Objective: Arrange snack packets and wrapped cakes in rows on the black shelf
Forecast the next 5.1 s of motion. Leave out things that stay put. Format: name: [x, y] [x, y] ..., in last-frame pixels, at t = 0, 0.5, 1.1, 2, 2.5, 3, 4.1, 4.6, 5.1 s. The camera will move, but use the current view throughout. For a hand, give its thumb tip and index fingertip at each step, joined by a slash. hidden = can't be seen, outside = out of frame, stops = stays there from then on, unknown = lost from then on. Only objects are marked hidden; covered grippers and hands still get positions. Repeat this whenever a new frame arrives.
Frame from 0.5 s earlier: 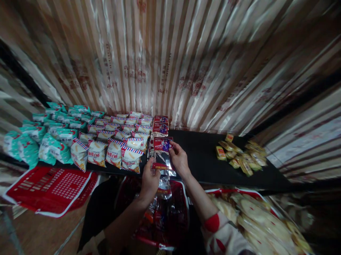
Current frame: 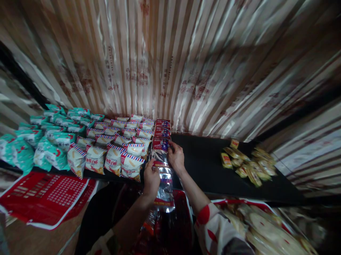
right hand: [170, 148]/[169, 142] [168, 149]/[167, 142] [154, 143]/[157, 136] [153, 143]/[157, 136] [154, 138]/[157, 134] [179, 152]/[179, 145] [138, 250]/[134, 248] outside/[132, 253] outside

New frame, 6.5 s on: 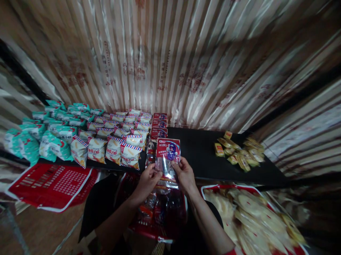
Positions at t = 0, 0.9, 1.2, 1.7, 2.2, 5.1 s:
red and silver snack packet: [167, 159] [158, 143] [157, 141] [156, 141] [156, 141] [158, 144]
left hand: [164, 172]/[161, 166] [155, 153]/[151, 147] [156, 153]/[152, 147] [156, 153]/[152, 146] [157, 156]/[155, 148] [152, 220]/[153, 214]
right hand: [172, 161]/[174, 159] [165, 141]/[165, 136] [165, 141]/[166, 136] [155, 136]/[157, 132] [153, 136]/[156, 131] [143, 230]/[139, 235]

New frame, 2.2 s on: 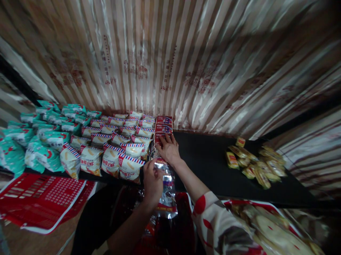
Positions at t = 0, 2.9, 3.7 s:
red and silver snack packet: [161, 152] [164, 159] [164, 159]
left hand: [161, 171]/[158, 160] outside/[156, 249] [171, 232]/[171, 220]
right hand: [157, 144]/[160, 137] outside [191, 211]/[185, 201]

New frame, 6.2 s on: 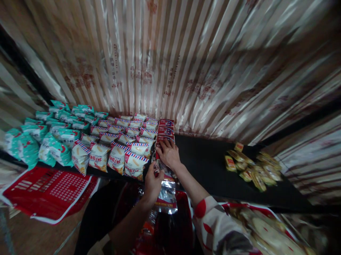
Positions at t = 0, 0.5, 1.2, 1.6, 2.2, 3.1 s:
left hand: [163, 170]/[157, 161] [160, 174]/[157, 167] [164, 175]/[166, 167] [164, 176]/[167, 164] stops
right hand: [158, 148]/[160, 141] [157, 151]/[160, 143] [159, 149]/[161, 142] [161, 139]/[161, 135] [159, 136]/[161, 131] [160, 134]/[162, 130]

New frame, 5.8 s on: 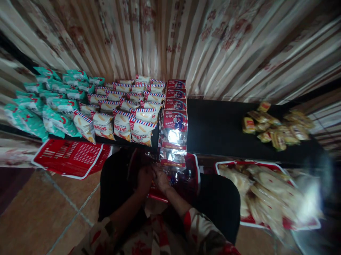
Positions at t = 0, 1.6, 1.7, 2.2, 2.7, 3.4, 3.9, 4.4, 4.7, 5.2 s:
red and silver snack packet: hidden [199, 192] [196, 189] [190, 131] [186, 104] [179, 92] [178, 90] [178, 88] stops
left hand: [150, 169]/[154, 169] [189, 199]/[188, 181] [185, 197]/[185, 180] [179, 152]/[175, 136] [183, 134]/[181, 118] [187, 123]/[183, 109] [187, 123]/[185, 112] stops

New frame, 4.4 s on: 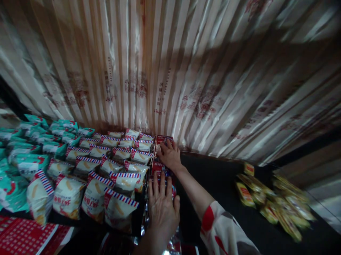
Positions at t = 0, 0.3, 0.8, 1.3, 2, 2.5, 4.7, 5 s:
red and silver snack packet: [163, 183] [163, 183] [163, 183] [163, 183] [162, 196] [166, 185] [163, 146] [163, 147]
left hand: [175, 195]/[170, 177] [176, 195]/[170, 178] [177, 196]/[170, 177] [173, 206]/[169, 184] [157, 235]/[154, 209] [170, 229]/[164, 200] [166, 177]/[163, 164] [169, 177]/[164, 164]
right hand: [158, 149]/[161, 143] [156, 148]/[159, 142] [159, 148]/[161, 142] [181, 196]/[181, 188] [178, 210]/[178, 216] [187, 191]/[184, 193] [155, 146]/[156, 143] [154, 146]/[157, 142]

